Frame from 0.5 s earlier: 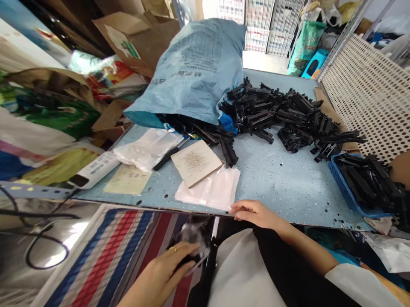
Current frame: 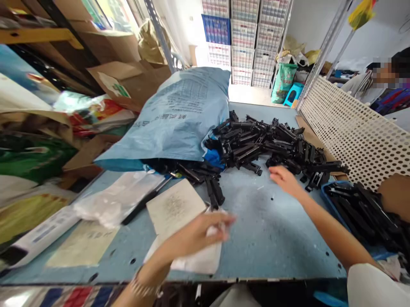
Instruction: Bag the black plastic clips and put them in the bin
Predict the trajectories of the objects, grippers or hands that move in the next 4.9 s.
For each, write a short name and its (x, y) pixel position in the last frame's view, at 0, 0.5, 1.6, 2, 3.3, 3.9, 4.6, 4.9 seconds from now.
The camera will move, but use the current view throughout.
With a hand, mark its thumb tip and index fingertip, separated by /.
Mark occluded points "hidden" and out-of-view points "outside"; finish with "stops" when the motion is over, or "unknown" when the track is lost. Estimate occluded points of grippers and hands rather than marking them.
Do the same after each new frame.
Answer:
black plastic clip bundle: hidden hidden (282, 217) (249, 250) (288, 267) stops
black plastic clip bundle: hidden hidden hidden hidden (274, 200) (272, 240) (265, 244) (270, 255)
black plastic clip bundle: hidden hidden hidden hidden hidden hidden (293, 189) (280, 219)
left hand: (228, 230)/(237, 218) (251, 139)/(246, 131) (261, 205)/(259, 190) (257, 245)/(252, 223) (272, 231)/(270, 221) (277, 235)/(274, 231) (260, 234)/(257, 223) (271, 240)/(267, 217)

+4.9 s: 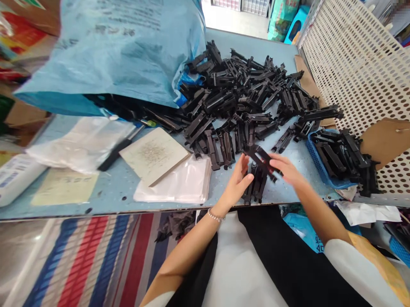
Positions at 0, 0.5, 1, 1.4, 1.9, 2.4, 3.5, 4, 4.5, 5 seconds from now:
black plastic clip bundle: (250, 187) (248, 185) (246, 184) (270, 178) stops
black plastic clip bundle: (263, 161) (241, 177) (228, 184) (239, 182) hidden hidden hidden hidden hidden (250, 179)
black plastic clip bundle: hidden hidden hidden (285, 145) (248, 175) (245, 180) stops
black plastic clip bundle: hidden hidden hidden hidden hidden (220, 179) (241, 176) (207, 185) (225, 196) (215, 173)
left hand: (250, 175)/(249, 159) (242, 172)/(243, 165) (229, 175)/(228, 170) (242, 175)/(238, 161) (251, 181)/(239, 157) (223, 180)/(216, 168) (237, 178)/(241, 173) (214, 186)/(208, 177) (228, 185)/(235, 183) (195, 178)/(197, 180)
right hand: (266, 161)/(264, 166) (249, 167)/(251, 174) (250, 174)/(252, 175) (285, 155)/(286, 145) (255, 164)/(257, 176) (243, 178)/(242, 180) (247, 171)/(251, 179) (245, 186)/(244, 181) (256, 189)/(248, 172) (232, 189)/(233, 177)

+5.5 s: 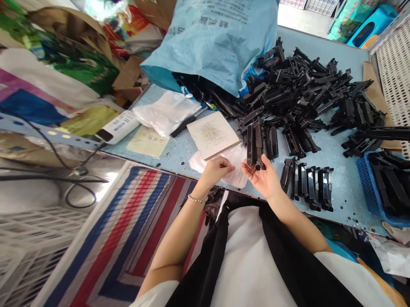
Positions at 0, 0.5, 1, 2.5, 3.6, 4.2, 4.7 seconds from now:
black plastic clip bundle: (288, 177) (288, 177) (288, 177) (288, 177) (267, 170) (247, 172) hidden
black plastic clip bundle: (254, 145) (242, 148) (245, 146) (216, 209) hidden hidden hidden
clear plastic bag: (231, 169) (226, 168) (227, 166) (215, 207) hidden hidden hidden
left hand: (234, 166)/(230, 168) (224, 162)/(219, 162) (213, 163)/(224, 158) (225, 207)/(220, 213) (233, 165)/(231, 164) (242, 188)/(257, 174) unknown
right hand: (258, 152)/(249, 158) (247, 155)/(242, 158) (249, 161)/(247, 162) (290, 151)/(276, 148) (269, 179)/(267, 184) (252, 176)/(248, 184) (255, 207)/(245, 197)

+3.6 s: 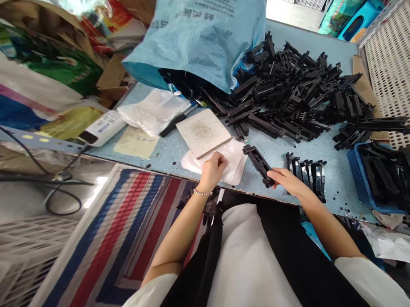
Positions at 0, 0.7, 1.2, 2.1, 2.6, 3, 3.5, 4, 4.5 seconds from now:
black plastic clip bundle: (307, 175) (307, 175) (307, 175) (307, 175) (307, 175) (307, 175) (307, 175) (307, 175) (297, 177)
black plastic clip bundle: (295, 168) (295, 168) (295, 168) (274, 164) (240, 141) (239, 147) (236, 173) (232, 167) (217, 204)
black plastic clip bundle: (259, 165) (239, 168) hidden hidden hidden hidden hidden hidden hidden
clear plastic bag: hidden hidden hidden (229, 163) (225, 167) (222, 165) (228, 159) (228, 164) (214, 203)
left hand: (225, 162)/(223, 161) (235, 185)/(249, 169) unknown
right hand: (262, 175)/(261, 180) (245, 173)/(241, 181) (248, 203)/(238, 193) (280, 173)/(276, 168) (242, 152)/(243, 152) (239, 154)/(241, 153) (245, 182)/(243, 182) (243, 187)/(237, 180) (291, 175)/(296, 166)

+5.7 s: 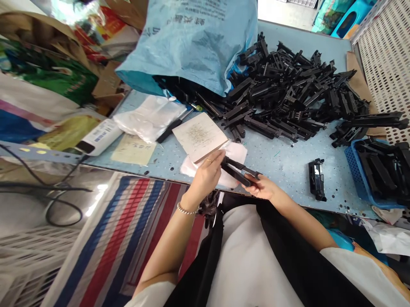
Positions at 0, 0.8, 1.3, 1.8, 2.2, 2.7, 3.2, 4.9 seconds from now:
black plastic clip bundle: (316, 179) (316, 179) (316, 179) (308, 173) (287, 170) (245, 155) (240, 157) (204, 210)
black plastic clip bundle: (240, 171) (254, 173) (241, 175) (211, 205) hidden hidden hidden hidden
clear plastic bag: (227, 162) (228, 158) (234, 166) (208, 202) hidden hidden hidden hidden
clear plastic bag: hidden hidden hidden hidden (228, 164) (225, 168) (221, 167) (202, 208)
left hand: (221, 166)/(229, 153) (228, 180)/(230, 163) (240, 204)/(248, 187) (219, 207)/(215, 214) (231, 164)/(231, 166) (226, 163)/(222, 162) (219, 161)/(214, 162) (207, 194)/(209, 194)
right hand: (242, 175)/(242, 179) (250, 178)/(245, 182) (246, 191)/(241, 188) (300, 173)/(292, 168) (291, 176)/(293, 172) (248, 164)/(242, 167) (243, 164)/(239, 166) (252, 166)/(251, 162)

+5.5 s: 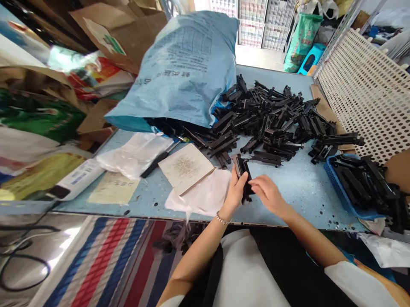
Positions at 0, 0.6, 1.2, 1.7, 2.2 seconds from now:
black plastic clip bundle: (242, 177) (261, 181) (254, 188) (250, 194) (259, 210)
black plastic clip: hidden hidden hidden (267, 160) (246, 170)
right hand: (252, 184)/(249, 180) (267, 171)/(268, 185) (264, 179)/(265, 189) (257, 185)/(258, 185) (254, 180)/(252, 175)

